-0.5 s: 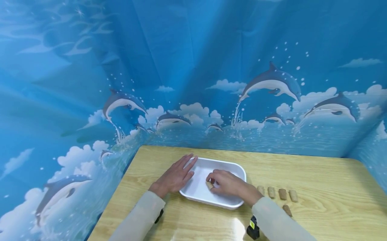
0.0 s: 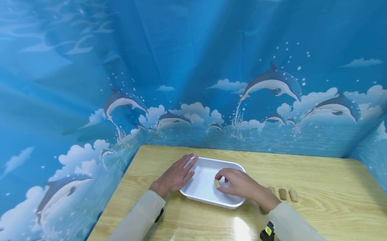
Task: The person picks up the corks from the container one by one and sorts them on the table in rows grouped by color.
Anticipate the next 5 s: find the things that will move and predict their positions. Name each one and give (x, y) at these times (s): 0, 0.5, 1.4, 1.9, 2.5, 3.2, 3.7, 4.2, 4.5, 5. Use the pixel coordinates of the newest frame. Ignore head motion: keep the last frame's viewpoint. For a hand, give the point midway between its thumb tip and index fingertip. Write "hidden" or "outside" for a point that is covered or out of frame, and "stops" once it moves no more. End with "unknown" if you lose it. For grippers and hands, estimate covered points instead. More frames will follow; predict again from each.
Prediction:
light tan cork: (218, 183) (236, 183) (282, 198) (293, 205) (297, 211) stops
right hand: (216, 185) (234, 184) (280, 199) (290, 206) (295, 212) stops

